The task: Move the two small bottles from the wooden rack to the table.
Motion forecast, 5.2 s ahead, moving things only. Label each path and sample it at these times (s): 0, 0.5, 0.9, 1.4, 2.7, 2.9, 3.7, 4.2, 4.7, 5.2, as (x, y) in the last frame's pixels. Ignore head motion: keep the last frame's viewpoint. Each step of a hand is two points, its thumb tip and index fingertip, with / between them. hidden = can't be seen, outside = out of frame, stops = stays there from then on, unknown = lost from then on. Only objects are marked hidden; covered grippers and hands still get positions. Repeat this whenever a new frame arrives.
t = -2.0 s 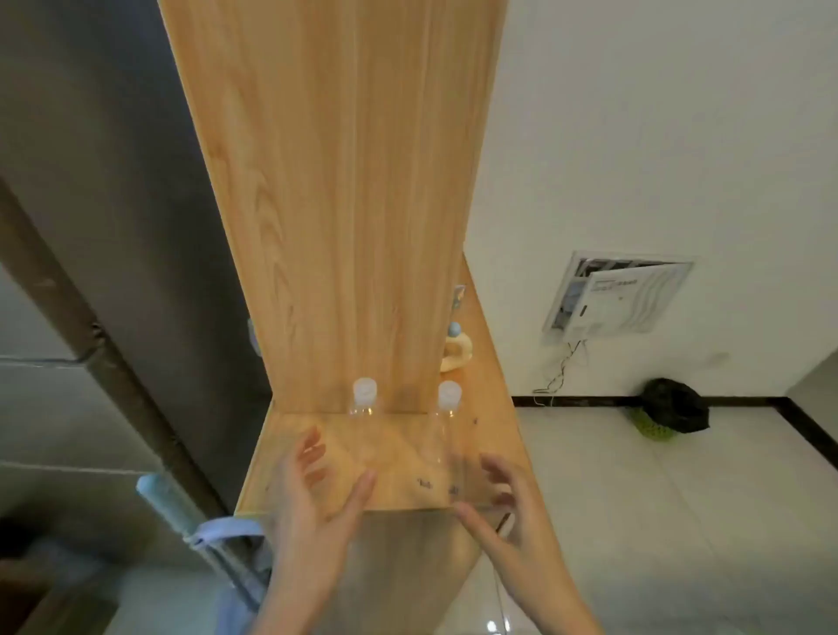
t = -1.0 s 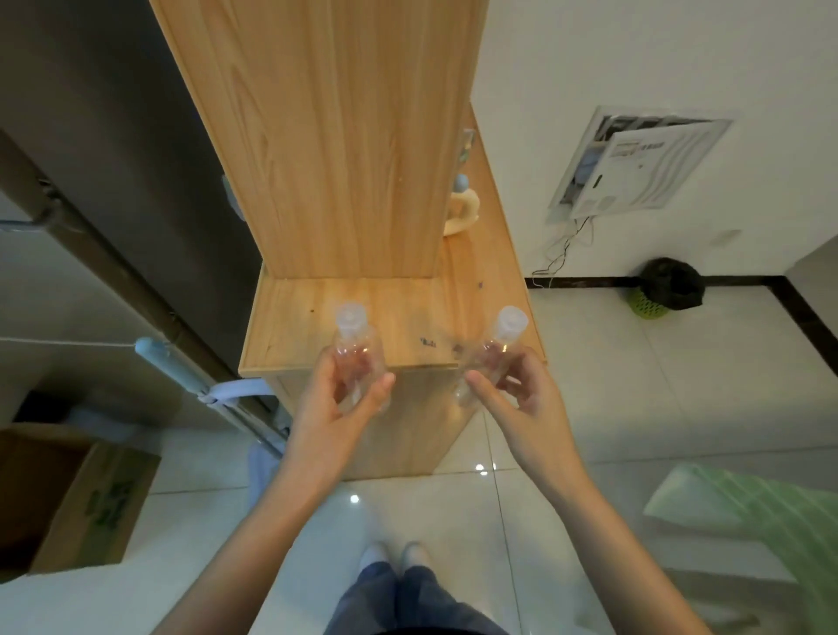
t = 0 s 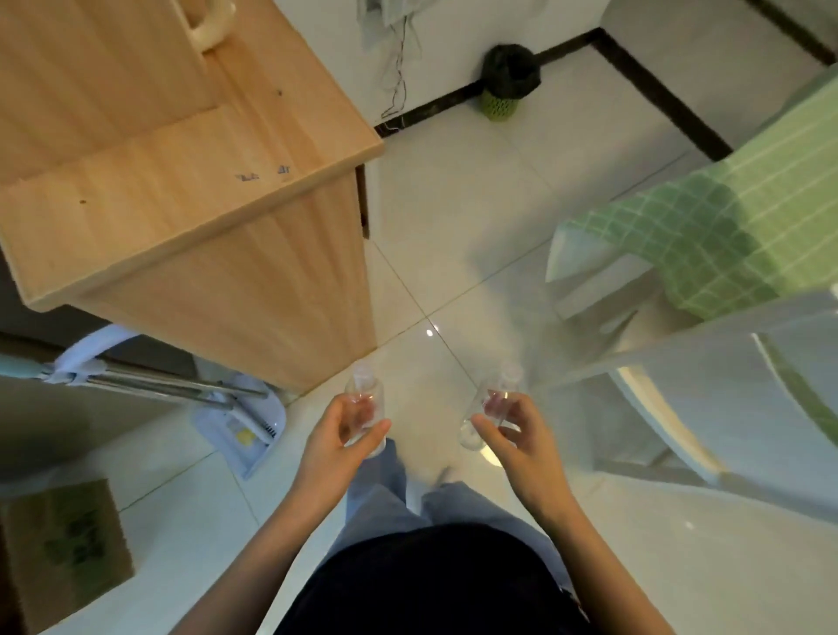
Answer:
small clear plastic bottle: (365, 412) (573, 560) outside outside outside outside outside outside outside outside
small clear plastic bottle: (490, 410) outside outside outside outside outside outside outside outside outside
small translucent bottle cap: (363, 380) (599, 540) outside outside outside outside outside outside outside outside
small translucent bottle cap: (508, 377) outside outside outside outside outside outside outside outside outside
left hand: (386, 422)/(374, 401) (581, 574)/(577, 539) outside outside outside outside outside outside outside outside
right hand: (471, 415)/(482, 401) outside/(708, 631) outside outside outside outside outside outside outside outside

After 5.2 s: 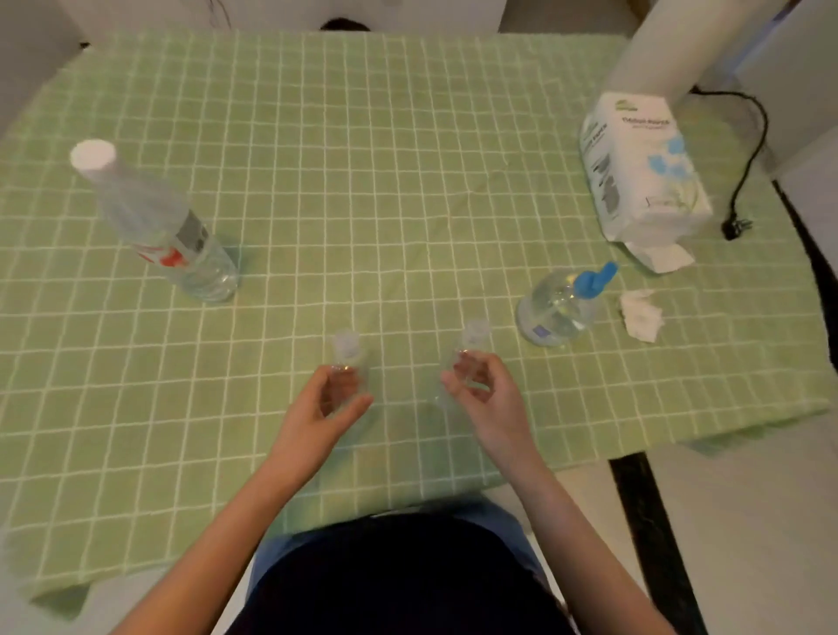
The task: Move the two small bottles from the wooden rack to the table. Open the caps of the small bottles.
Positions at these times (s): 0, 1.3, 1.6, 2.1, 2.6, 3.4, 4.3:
small clear plastic bottle: (344, 378) (369, 301) (370, 300) (367, 299) (383, 321) stops
small clear plastic bottle: (462, 367) (479, 334) (483, 354) (495, 382) (477, 439) (473, 440) (469, 443)
small translucent bottle cap: (347, 346) (370, 277) (371, 278) (367, 275) (378, 293) stops
small translucent bottle cap: (475, 333) (471, 283) (475, 291) (487, 309) (476, 366) (489, 412) (481, 406)
left hand: (368, 399)/(361, 374) (393, 307)/(376, 285) (393, 309)/(376, 288) (396, 314)/(367, 287) (466, 408)/(432, 362) (463, 408)/(450, 400) (460, 411)/(444, 398)
right hand: (441, 376)/(453, 357) (445, 320)/(449, 296) (445, 328)/(450, 298) (457, 342)/(462, 310) (435, 396)/(439, 376) (469, 401)/(474, 387) (459, 405)/(460, 380)

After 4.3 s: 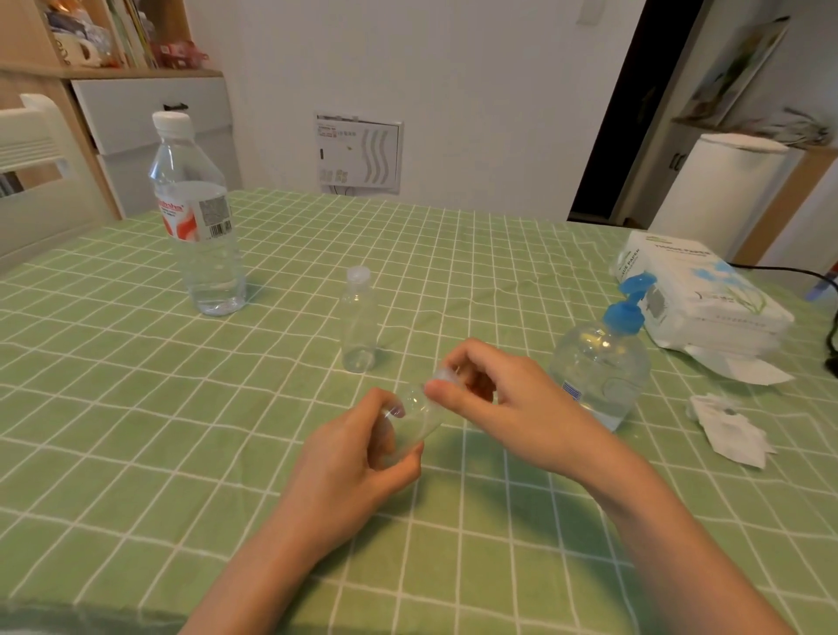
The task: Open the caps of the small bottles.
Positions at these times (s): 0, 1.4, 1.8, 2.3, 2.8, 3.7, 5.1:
small clear plastic bottle: (359, 322) (359, 322) (359, 322) (359, 322) (403, 383) (391, 450) (382, 396)
small clear plastic bottle: (410, 419) (435, 316) stops
small translucent bottle cap: (359, 276) (359, 276) (359, 276) (359, 276) (438, 349) (442, 416) (460, 398)
small translucent bottle cap: (444, 381) (474, 352) stops
left hand: (428, 454)/(408, 426) (457, 329)/(437, 304) (447, 351)/(409, 310) (388, 336)/(324, 303) (434, 399)/(421, 352) (418, 478)/(408, 413) (408, 420)/(400, 384)
right hand: (416, 394)/(432, 387) (460, 354)/(471, 336) (459, 362)/(474, 330) (460, 391)/(461, 369) (433, 363)/(441, 352) (412, 425)/(417, 412) (441, 405)/(455, 390)

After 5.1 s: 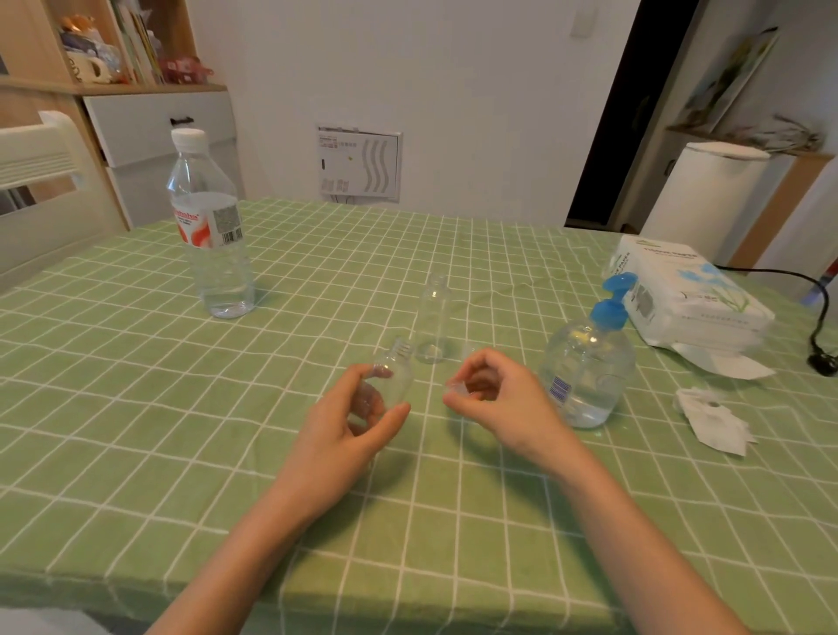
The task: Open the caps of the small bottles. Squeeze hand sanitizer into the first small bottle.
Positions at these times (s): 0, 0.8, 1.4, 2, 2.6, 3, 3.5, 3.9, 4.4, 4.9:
small clear plastic bottle: (385, 385) (430, 378) (587, 335) (585, 321) (582, 321) (582, 324) (584, 316) (583, 317) (584, 317) (577, 327)
small translucent bottle cap: (457, 390) (446, 395) (438, 399) stops
left hand: (409, 410)/(401, 377) (459, 403)/(439, 365) (605, 347)/(591, 331) (605, 324)/(597, 317) (600, 329)/(598, 318) (598, 336)/(598, 322) (600, 326)/(596, 314) (600, 328)/(596, 316) (600, 328)/(595, 318) (593, 338)/(591, 326)
right hand: (440, 397)/(453, 382) (485, 391)/(485, 375) (668, 302)/(652, 299) (575, 228)/(564, 275) (564, 268)/(559, 296) (562, 277)/(559, 301) (568, 232)/(570, 260) (562, 234)/(562, 278) (559, 243)/(568, 270) (554, 275)/(556, 282)

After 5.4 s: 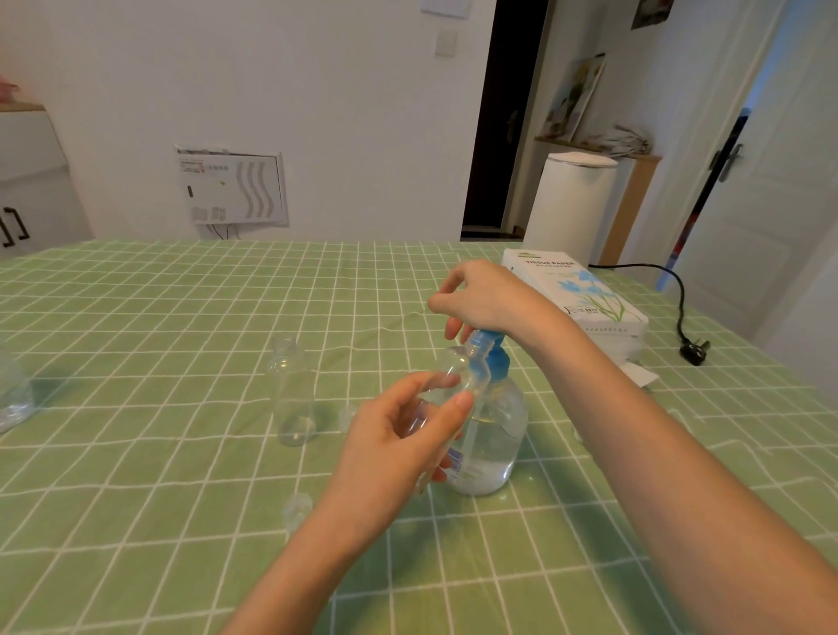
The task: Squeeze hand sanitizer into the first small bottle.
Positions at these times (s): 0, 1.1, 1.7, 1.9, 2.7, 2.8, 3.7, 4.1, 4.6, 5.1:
right hand: (430, 302)/(437, 310) (425, 313)/(441, 313) (425, 319)/(446, 312) (428, 310)/(447, 302) (433, 298)/(447, 290) (433, 295)/(445, 286) (428, 303)/(442, 298) (424, 314)/(441, 308) (427, 311)/(437, 311) (439, 273)/(434, 269)

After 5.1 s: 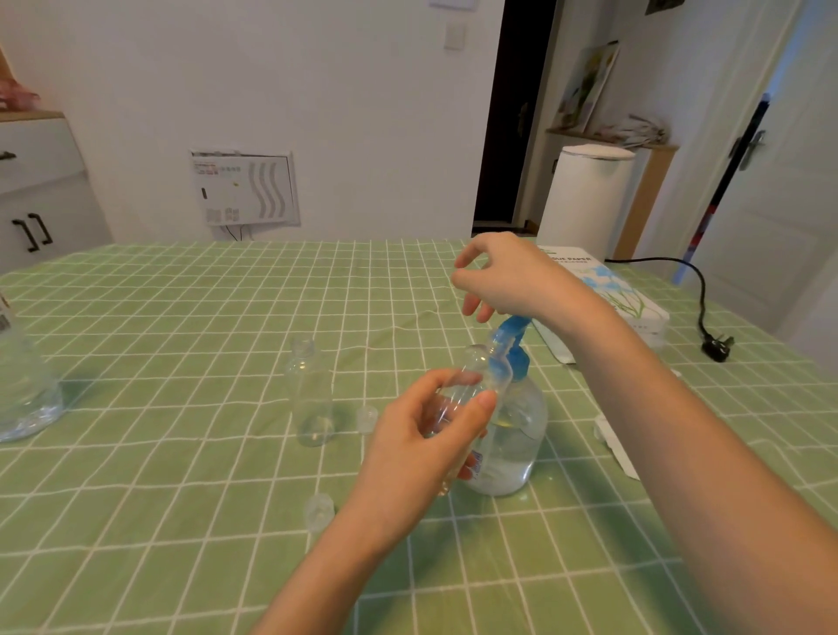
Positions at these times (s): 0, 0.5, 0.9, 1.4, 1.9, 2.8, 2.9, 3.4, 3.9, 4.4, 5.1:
right hand: (455, 272)/(449, 268) (448, 296)/(455, 317) (449, 311)/(457, 320) (449, 304)/(457, 311) (446, 306)/(455, 311) (444, 299)/(453, 300) (441, 302)/(450, 306) (444, 317)/(451, 324) (446, 303)/(453, 309) (448, 313)/(456, 316) (448, 317)/(452, 322)

